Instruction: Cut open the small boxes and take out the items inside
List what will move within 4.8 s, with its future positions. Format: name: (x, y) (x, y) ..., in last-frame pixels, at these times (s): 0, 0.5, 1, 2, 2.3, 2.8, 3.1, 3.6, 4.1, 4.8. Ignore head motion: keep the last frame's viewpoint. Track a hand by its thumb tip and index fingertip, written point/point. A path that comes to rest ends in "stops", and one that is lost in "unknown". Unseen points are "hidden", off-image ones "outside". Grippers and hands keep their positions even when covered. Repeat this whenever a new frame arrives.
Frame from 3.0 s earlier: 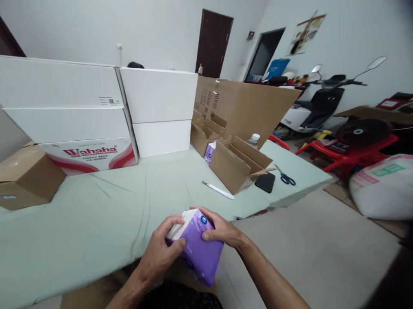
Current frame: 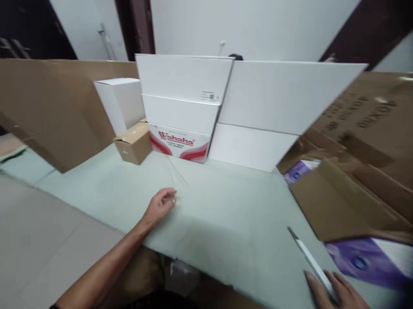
small brown cardboard box: (134, 143) (134, 143) (115, 175) (199, 208) (198, 208) (200, 209) (205, 208) (204, 208) (207, 208) (198, 205)
white utility knife: (312, 262) (312, 262) (312, 262) (299, 240) (260, 228) (216, 200) (246, 198) (239, 196) (234, 196) (199, 195)
left hand: (174, 200)/(176, 193) (139, 146)/(123, 136) (101, 186)/(95, 168) (175, 197)/(181, 178) (172, 198)/(177, 174) (179, 201)/(190, 182) (178, 203)/(188, 185) (177, 204)/(186, 188) (181, 201)/(187, 189) (181, 202)/(184, 183)

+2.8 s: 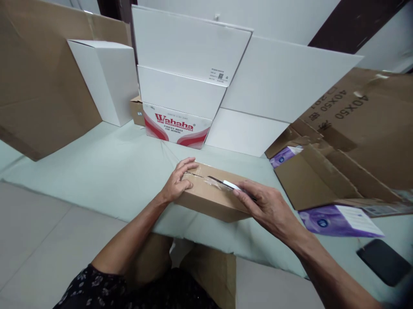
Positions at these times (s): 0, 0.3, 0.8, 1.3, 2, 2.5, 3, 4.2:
small brown cardboard box: (212, 193) (217, 191) (218, 192) (220, 192) (210, 189) (210, 190) (207, 190) (216, 193)
white utility knife: (227, 184) (252, 180) (252, 180) (245, 179) (205, 178) (206, 175) (205, 178) hidden
left hand: (189, 186)/(199, 168) (188, 188)/(197, 171) (187, 189)/(195, 173) (193, 186)/(196, 175) (193, 187)/(192, 169) stops
right hand: (235, 190)/(230, 193) (253, 186)/(247, 186) (248, 187)/(240, 185) (246, 183)/(238, 184) (213, 181)/(217, 187) (214, 177)/(218, 181) (223, 183)/(219, 185) unknown

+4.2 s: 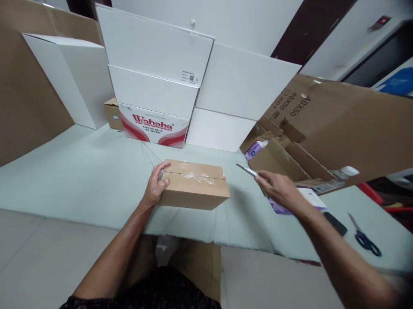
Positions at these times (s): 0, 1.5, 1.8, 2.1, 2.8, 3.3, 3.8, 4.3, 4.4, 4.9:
small brown cardboard box: (193, 185) (198, 189) (197, 187) (199, 188) (198, 189) (205, 199) stops
purple tissue pack: hidden (190, 185) (190, 185) (190, 185) (190, 185) (194, 187) (193, 187) (196, 182) (195, 176) (230, 168)
left hand: (167, 179)/(169, 164) (173, 196)/(181, 195) (171, 194)/(181, 194) (169, 184)/(171, 182) (165, 185)/(164, 165) (184, 191)/(182, 189) (185, 189)/(183, 183) unknown

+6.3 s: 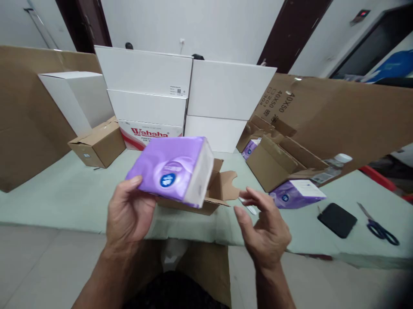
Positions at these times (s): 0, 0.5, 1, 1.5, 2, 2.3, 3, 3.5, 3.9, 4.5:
small brown cardboard box: (203, 193) (198, 187) (370, 240) (385, 275) (364, 251) (342, 227) (278, 169) (267, 150) stops
purple tissue pack: (173, 170) (143, 170) (142, 175) (178, 191) (188, 197) (191, 197) (193, 195) (199, 194) (232, 221) (281, 179)
left hand: (144, 169)/(148, 153) (122, 166)/(117, 146) (111, 192)/(112, 178) (165, 192)/(160, 184) (176, 196)/(171, 187) (181, 196)/(175, 188) (186, 192)/(179, 186) (192, 191)/(185, 186) (222, 213)/(217, 197) (207, 222)/(211, 214)
right hand: (233, 207)/(245, 186) (217, 205)/(210, 197) (384, 297)/(380, 293) outside (381, 291)/(378, 294) (353, 258)/(350, 260) (283, 182)/(282, 181) (266, 165)/(272, 154) (243, 219)/(224, 197) (287, 180)/(285, 175)

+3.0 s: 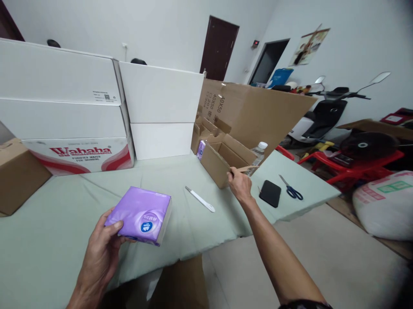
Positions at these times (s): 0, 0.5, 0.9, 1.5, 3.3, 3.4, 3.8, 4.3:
small brown cardboard box: (225, 161) (214, 146) (212, 143) stops
purple tissue pack: (141, 215) (149, 213) (186, 231) (227, 171) (220, 163) stops
small brown cardboard box: (21, 176) (21, 176) (21, 176) (21, 176) outside outside (80, 218) (147, 197)
left hand: (125, 218)/(122, 210) (136, 213)/(131, 207) (175, 226)/(170, 208) (170, 236)/(173, 224) outside outside (22, 265)/(7, 221) (111, 211)/(105, 177)
right hand: (229, 173)/(228, 171) (214, 160)/(217, 149) (195, 225)/(179, 204) (231, 170)/(230, 166) unknown

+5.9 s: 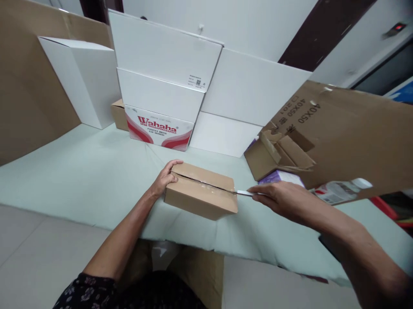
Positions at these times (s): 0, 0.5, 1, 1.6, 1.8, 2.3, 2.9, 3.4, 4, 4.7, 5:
white utility knife: (244, 193) (243, 204) (246, 210) (251, 217) (251, 217) (251, 217) (251, 217) (251, 217) (251, 217) hidden hidden
small brown cardboard box: (201, 191) (201, 191) (203, 195) (199, 198) (199, 199) (197, 200) (196, 200) (198, 194) (197, 188) (195, 190) (198, 187)
left hand: (175, 180)/(182, 163) (171, 175)/(170, 158) (170, 192)/(169, 187) (171, 203)/(173, 201) (170, 202)/(173, 201) (169, 203)/(172, 199) (165, 205)/(171, 201) (169, 206)/(174, 201) (173, 201)/(174, 177) (175, 193)/(175, 174) (177, 191)/(175, 173)
right hand: (253, 193)/(252, 193) (251, 212)/(245, 205) (234, 210)/(234, 204) (226, 233)/(225, 212) (225, 224)/(222, 210) (224, 217)/(218, 202) (213, 210)/(209, 202) (179, 204)/(180, 188) (185, 199)/(181, 182) (191, 196)/(192, 182) (209, 192)/(214, 183)

